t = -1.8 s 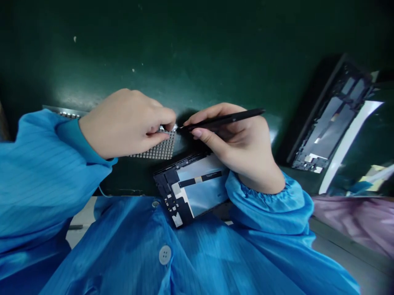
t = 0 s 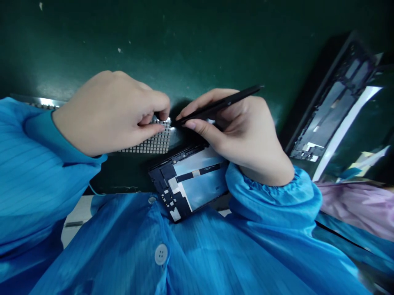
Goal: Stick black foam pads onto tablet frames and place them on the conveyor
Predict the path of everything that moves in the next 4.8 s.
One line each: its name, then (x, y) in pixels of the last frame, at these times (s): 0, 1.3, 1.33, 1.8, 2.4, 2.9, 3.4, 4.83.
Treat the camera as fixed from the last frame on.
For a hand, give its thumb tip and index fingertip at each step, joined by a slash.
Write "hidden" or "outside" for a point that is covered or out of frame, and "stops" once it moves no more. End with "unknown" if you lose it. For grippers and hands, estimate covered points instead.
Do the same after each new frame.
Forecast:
black tweezers: (219, 105) (217, 99) (215, 100) (331, 138) (320, 149) (216, 107) (311, 132) (351, 150)
left hand: (170, 120)/(155, 123) (159, 124)/(153, 121) (159, 123)/(153, 120) (174, 121)/(153, 119) (164, 121)/(157, 122) (166, 120)/(157, 129) (167, 118)/(160, 129) unknown
right hand: (179, 123)/(183, 117) (178, 125)/(178, 119) (178, 125)/(178, 119) (271, 129)/(271, 126) (243, 140)/(248, 132) (181, 130)/(179, 125) (270, 129)/(268, 125) (312, 153)/(304, 148)

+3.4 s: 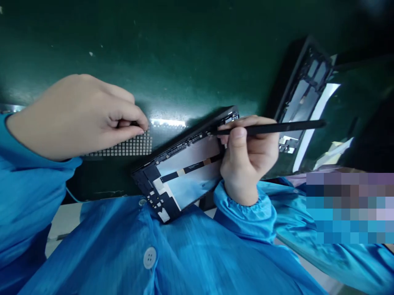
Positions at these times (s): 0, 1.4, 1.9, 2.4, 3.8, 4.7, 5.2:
black tweezers: (270, 128) (303, 142) (279, 183) (294, 183) (220, 175) (208, 190) (209, 219)
black and silver tablet frame: (188, 168) (188, 168) (188, 168) (188, 168) (188, 168) (188, 168) (197, 172)
right hand: (237, 127)/(236, 123) (274, 146)/(267, 143) (252, 177)/(255, 175) (236, 179)/(247, 171) (183, 166)/(184, 160) (175, 177)/(180, 168) (191, 216)/(192, 206)

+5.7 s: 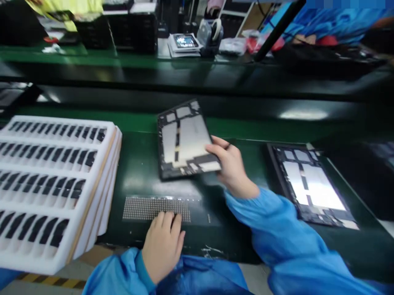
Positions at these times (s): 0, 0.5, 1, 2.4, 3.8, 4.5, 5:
black tweezers: (227, 147) (223, 136) outside (205, 188) (213, 197) (231, 208) (211, 192)
black and silver tablet frame: (186, 141) (145, 103) (145, 103) hidden hidden hidden hidden
black and silver tablet frame: (308, 184) (308, 184) (316, 190) (229, 234) stops
left hand: (179, 227)/(181, 215) (213, 226)/(221, 213) (317, 190)/(296, 174) (189, 194)/(183, 195) (189, 193)/(182, 199) (191, 193)/(185, 198) (186, 195)/(185, 199)
right hand: (206, 140)/(203, 139) (212, 133)/(209, 139) (383, 232)/(355, 242) (197, 197)/(196, 195) (200, 203)/(197, 198) (218, 211)/(217, 204) (197, 202)/(196, 197)

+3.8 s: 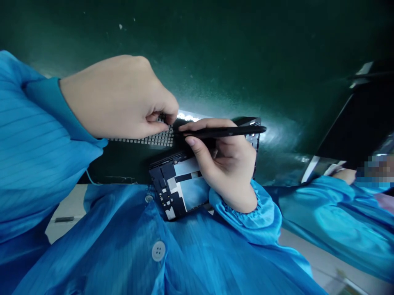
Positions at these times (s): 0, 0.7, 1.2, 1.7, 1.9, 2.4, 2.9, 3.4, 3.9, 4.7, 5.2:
black tweezers: (222, 132) (257, 161) (222, 121) (242, 127) (224, 120) (227, 118) (251, 180) (263, 136) (249, 184) (262, 183) (248, 184)
left hand: (172, 117)/(155, 125) (178, 117)/(160, 124) (164, 120)/(158, 126) (193, 116)/(159, 123) (181, 117)/(158, 121) (180, 117)/(158, 121) (170, 116)/(159, 115) (183, 120)/(161, 123) (183, 124)/(161, 123) (187, 124)/(161, 125) (185, 124)/(162, 121)
right hand: (187, 138)/(186, 129) (220, 156)/(228, 148) (184, 136)/(184, 127) (196, 138)/(200, 128) (186, 134)/(187, 127) (196, 134)/(196, 129) (214, 169)/(223, 165) (213, 148)/(221, 139) (211, 170)/(225, 169) (218, 170)/(232, 165) (210, 169)/(223, 168)

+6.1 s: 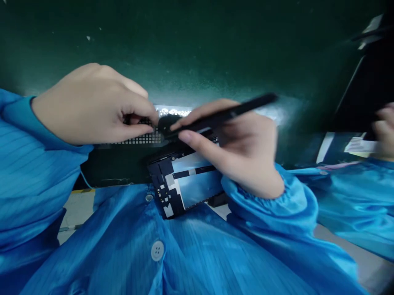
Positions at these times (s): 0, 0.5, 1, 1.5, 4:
black tweezers: (222, 117) (196, 116) (286, 148) (324, 134) (308, 145)
left hand: (160, 121)/(150, 127) (158, 117)/(147, 127) (156, 122)/(147, 121) (152, 124)/(148, 122) (173, 122)/(146, 128)
right hand: (177, 140)/(180, 132) (163, 134)/(165, 128) (249, 144)/(257, 138) (234, 136)/(240, 128) (286, 147)/(274, 146)

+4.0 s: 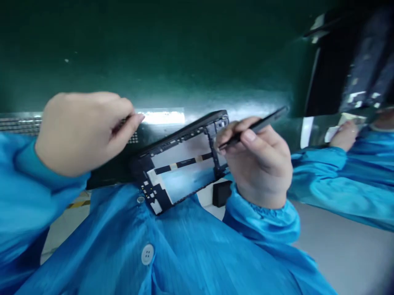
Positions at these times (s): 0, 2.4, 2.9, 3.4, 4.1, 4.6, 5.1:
black tweezers: (254, 128) hidden hidden (344, 162) (147, 72) (199, 112) (199, 142)
black and silver tablet frame: hidden outside outside (204, 160) (188, 160) stops
left hand: (147, 122)/(128, 131) (138, 148)/(147, 135) (254, 73)/(234, 66) (197, 167)/(189, 141) (122, 114)/(125, 118) (121, 109)/(122, 116) (125, 106)/(124, 114)
right hand: (236, 132)/(232, 133) outside outside (348, 159)/(293, 175) (128, 101)/(129, 96) (176, 123)/(172, 111) (177, 147)/(178, 137)

